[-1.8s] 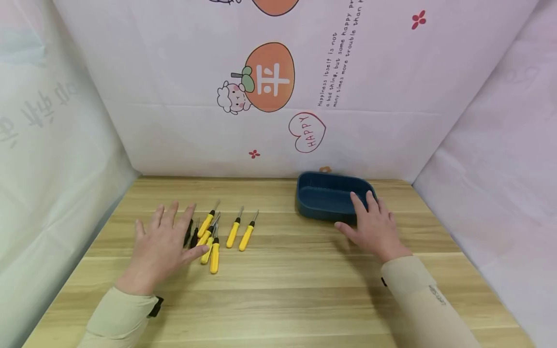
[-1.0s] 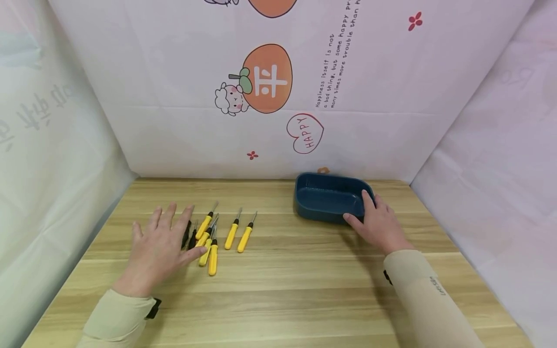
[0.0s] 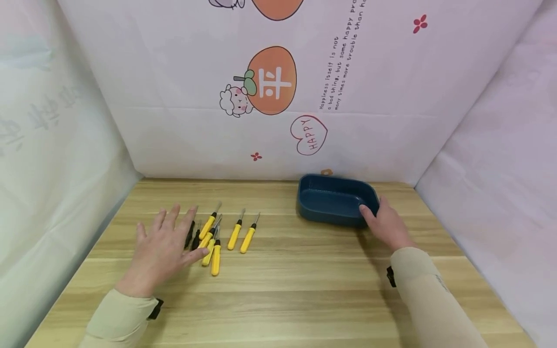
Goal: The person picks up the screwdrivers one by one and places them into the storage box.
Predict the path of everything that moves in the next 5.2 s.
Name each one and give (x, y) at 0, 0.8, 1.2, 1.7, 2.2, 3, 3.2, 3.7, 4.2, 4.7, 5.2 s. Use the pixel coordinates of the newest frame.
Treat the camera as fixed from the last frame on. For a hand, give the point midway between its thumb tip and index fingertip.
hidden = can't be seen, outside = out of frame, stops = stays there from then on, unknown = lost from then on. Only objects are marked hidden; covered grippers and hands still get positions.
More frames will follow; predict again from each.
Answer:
dark blue storage box: (338, 201) (338, 201) (338, 202) (334, 205) (331, 208) (323, 212) (322, 213) (319, 214) (318, 215) (314, 218) (312, 221)
right hand: (378, 200) (379, 212) (379, 216) (375, 219) (373, 222) (367, 220) (367, 220) (366, 221) (363, 222) (359, 223) (358, 227)

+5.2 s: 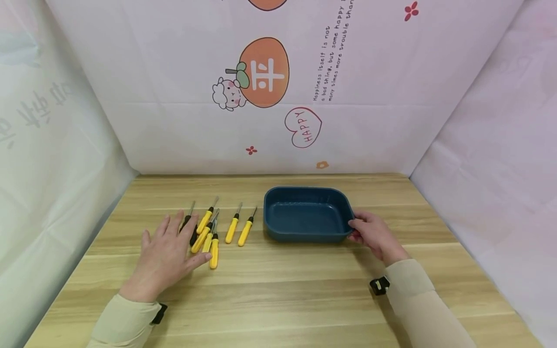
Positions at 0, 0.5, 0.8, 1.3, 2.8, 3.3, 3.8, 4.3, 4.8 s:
left hand: (209, 233) (210, 234) (211, 235) (211, 234) (195, 221) (191, 223) (192, 229) (191, 231) (188, 235)

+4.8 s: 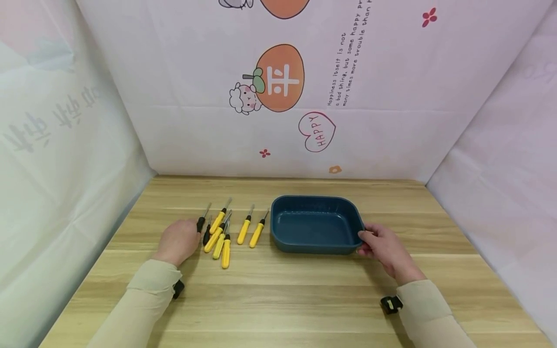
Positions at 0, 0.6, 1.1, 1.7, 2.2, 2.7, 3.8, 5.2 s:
large black-handled screwdriver: (201, 221) (198, 210) (220, 204) (247, 203) (263, 205) (276, 205) (305, 209) (308, 217)
left hand: (202, 234) (199, 225) (219, 213) (245, 212) (262, 211) (275, 210) (302, 211) (302, 219)

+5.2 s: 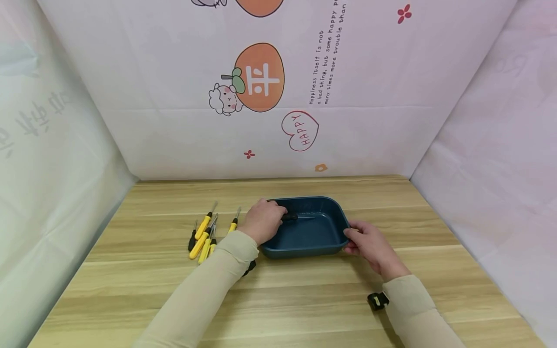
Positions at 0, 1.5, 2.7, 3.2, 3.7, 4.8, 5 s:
left hand: (289, 219) (284, 220) (288, 211) (280, 206) (267, 201) (235, 211) (228, 214)

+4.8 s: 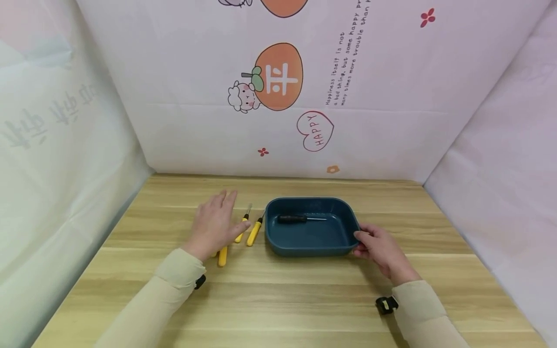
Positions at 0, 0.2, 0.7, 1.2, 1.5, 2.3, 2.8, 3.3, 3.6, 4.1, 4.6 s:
left hand: (248, 207) (241, 210) (221, 219) (214, 218) (216, 217) (223, 221) stops

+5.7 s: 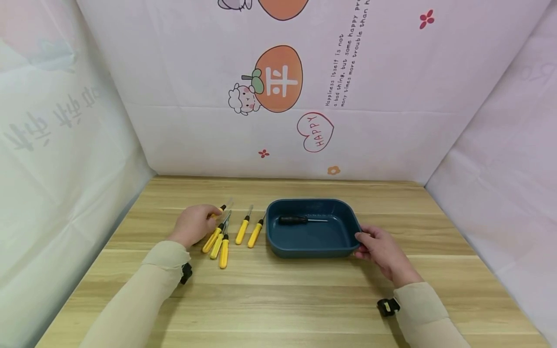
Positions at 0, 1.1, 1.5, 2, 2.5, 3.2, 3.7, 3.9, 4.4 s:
yellow-handled screwdriver: (218, 212) (242, 204) (256, 204) (276, 207) (294, 216) (302, 223) stops
left hand: (224, 216) (241, 207) (256, 207) (275, 209) (292, 217) (302, 222) stops

